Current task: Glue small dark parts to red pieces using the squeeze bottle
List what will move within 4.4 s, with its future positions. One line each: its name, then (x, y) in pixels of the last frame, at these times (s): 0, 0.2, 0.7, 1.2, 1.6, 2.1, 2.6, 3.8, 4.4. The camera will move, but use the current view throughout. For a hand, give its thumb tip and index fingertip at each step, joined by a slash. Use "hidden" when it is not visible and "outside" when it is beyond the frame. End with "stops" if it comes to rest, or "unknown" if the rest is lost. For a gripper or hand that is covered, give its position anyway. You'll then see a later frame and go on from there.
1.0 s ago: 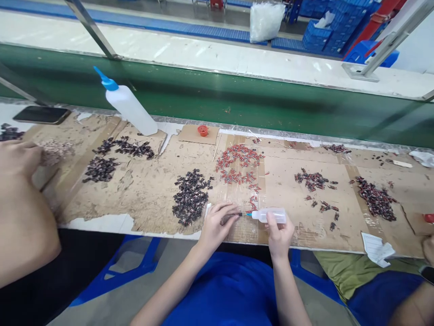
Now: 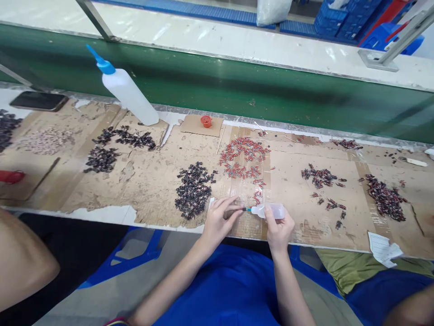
small squeeze bottle with blue tip: (268, 211) (267, 211) (290, 208) (290, 201) stops
left hand: (241, 210)/(240, 197) (241, 209)/(242, 199) (241, 210)/(242, 201) (250, 206)/(255, 207) (248, 207)/(254, 209) (247, 204)/(250, 200) (242, 209)/(247, 208) (247, 218)/(251, 216) (221, 178)/(228, 176)
right hand: (266, 205)/(264, 209) (266, 205)/(264, 209) (287, 207)/(290, 206) (282, 206)/(309, 194) (259, 218)/(258, 209) (267, 211)/(266, 208) (257, 212)/(254, 207) (252, 220)/(249, 215) (316, 212)/(329, 206)

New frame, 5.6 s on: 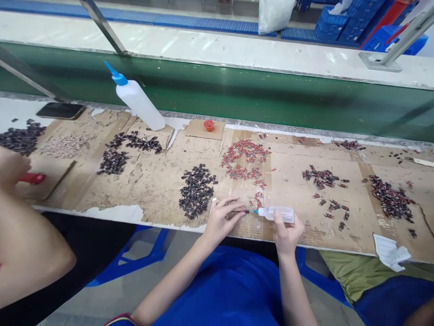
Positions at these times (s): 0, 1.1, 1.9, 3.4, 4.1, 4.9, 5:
small squeeze bottle with blue tip: (277, 214) (272, 213) (303, 205) (296, 202) (296, 202) (302, 210) (296, 209)
small dark part: (247, 212) (247, 211) (247, 211) (251, 214) (262, 218) hidden hidden
small red piece: hidden hidden hidden (255, 213) (264, 218) hidden hidden
left hand: (243, 213)/(246, 207) (243, 212)/(245, 210) (248, 200)/(251, 204) (250, 216)/(253, 217) (257, 224)/(261, 215) (239, 201)/(246, 198) (245, 208)/(252, 206)
right hand: (274, 209)/(274, 213) (268, 208)/(268, 212) (286, 212)/(319, 213) (254, 217)/(252, 213) (264, 222)/(264, 218) (285, 206)/(294, 204) (283, 213)/(291, 209)

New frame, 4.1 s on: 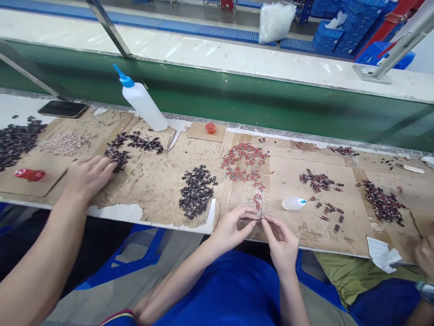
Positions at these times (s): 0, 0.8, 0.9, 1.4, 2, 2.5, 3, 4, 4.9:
small squeeze bottle with blue tip: (293, 204) (299, 211) (292, 210) (282, 212) (267, 209) (267, 209) (284, 209) (296, 207) (296, 207)
small red piece: hidden hidden hidden hidden hidden hidden hidden (269, 210) (255, 208)
left hand: (255, 224)/(259, 216) (238, 202)/(245, 199) (244, 209)/(251, 207) (242, 209)/(245, 210) (241, 209)/(244, 210) (241, 209)/(244, 210) (241, 209)/(244, 210) (263, 204)/(262, 208) (242, 208)/(247, 208)
right hand: (262, 222)/(262, 219) (282, 207)/(290, 206) (281, 214)/(288, 210) (281, 209)/(280, 207) (264, 204)/(265, 207) (265, 204)/(266, 208) (282, 205)/(284, 209) (277, 217)/(271, 211) (256, 212)/(253, 211)

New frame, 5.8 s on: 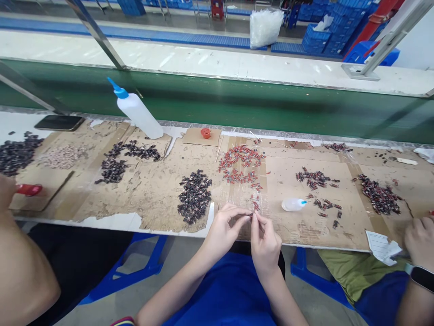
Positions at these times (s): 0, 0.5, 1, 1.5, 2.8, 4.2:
small squeeze bottle with blue tip: (293, 205) (293, 205) (293, 205) (293, 205) (269, 207) (288, 198)
small dark part: (252, 214) (252, 212) (271, 216) hidden hidden hidden
small red piece: (254, 212) (254, 211) (274, 216) hidden hidden hidden
left hand: (248, 216)/(255, 214) (248, 215)/(253, 212) (255, 210)/(256, 195) (211, 179)/(216, 182) (240, 210)/(243, 206) (247, 200)/(249, 200)
right hand: (253, 219)/(249, 216) (254, 218)/(249, 212) (274, 222)/(273, 217) (279, 208)/(295, 193) (264, 203)/(264, 206) (280, 200)/(300, 201)

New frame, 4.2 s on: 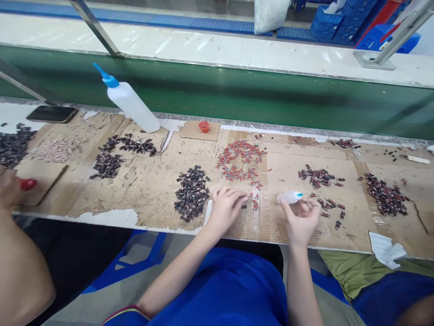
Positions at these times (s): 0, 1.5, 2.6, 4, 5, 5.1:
small squeeze bottle with blue tip: (290, 197) (287, 199) (287, 199) (284, 213) (265, 211) (263, 211)
small dark part: (244, 206) (248, 211) (252, 213) hidden hidden hidden
left hand: (246, 198)/(249, 198) (247, 211)/(251, 215) (249, 217)/(253, 216) (238, 212)/(240, 209) stops
right hand: (281, 199)/(302, 201) (250, 213)/(249, 212) (254, 217)/(253, 210) (279, 212)/(280, 210) (262, 207)/(260, 210) (260, 207)/(258, 209)

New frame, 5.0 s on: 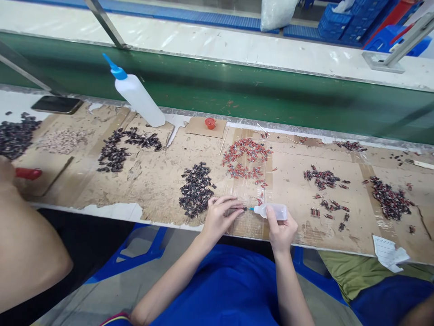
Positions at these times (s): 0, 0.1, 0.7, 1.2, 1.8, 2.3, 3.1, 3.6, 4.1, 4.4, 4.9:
small squeeze bottle with blue tip: (271, 211) (268, 211) (297, 203) (296, 201) (296, 201) (296, 201) (296, 201) (296, 201) (296, 201) (296, 201) (286, 213)
small dark part: (245, 208) (245, 208) (245, 208) (245, 208) (245, 207) (245, 206) (248, 209) (251, 209) (289, 212) hidden hidden
small red piece: hidden hidden hidden hidden (265, 203) (258, 204) (251, 208) (254, 208) (292, 211) hidden hidden
left hand: (241, 210)/(243, 206) (241, 210)/(243, 206) (247, 202)/(248, 201) (254, 183)/(258, 185) (249, 206)/(254, 199) (244, 207)/(246, 204) (243, 208)/(247, 209) (248, 211)/(252, 209) (244, 208)/(244, 190) (212, 185)/(218, 188) (245, 208)/(250, 208)
right hand: (267, 207)/(265, 210) (266, 207)/(263, 209) (287, 205)/(303, 206) (285, 217)/(309, 221) (270, 205)/(270, 204) (256, 209)/(254, 206) (249, 211)/(248, 209) (253, 212)/(251, 209) (292, 214)/(293, 213) (293, 206)/(305, 197) (280, 216)/(284, 207)

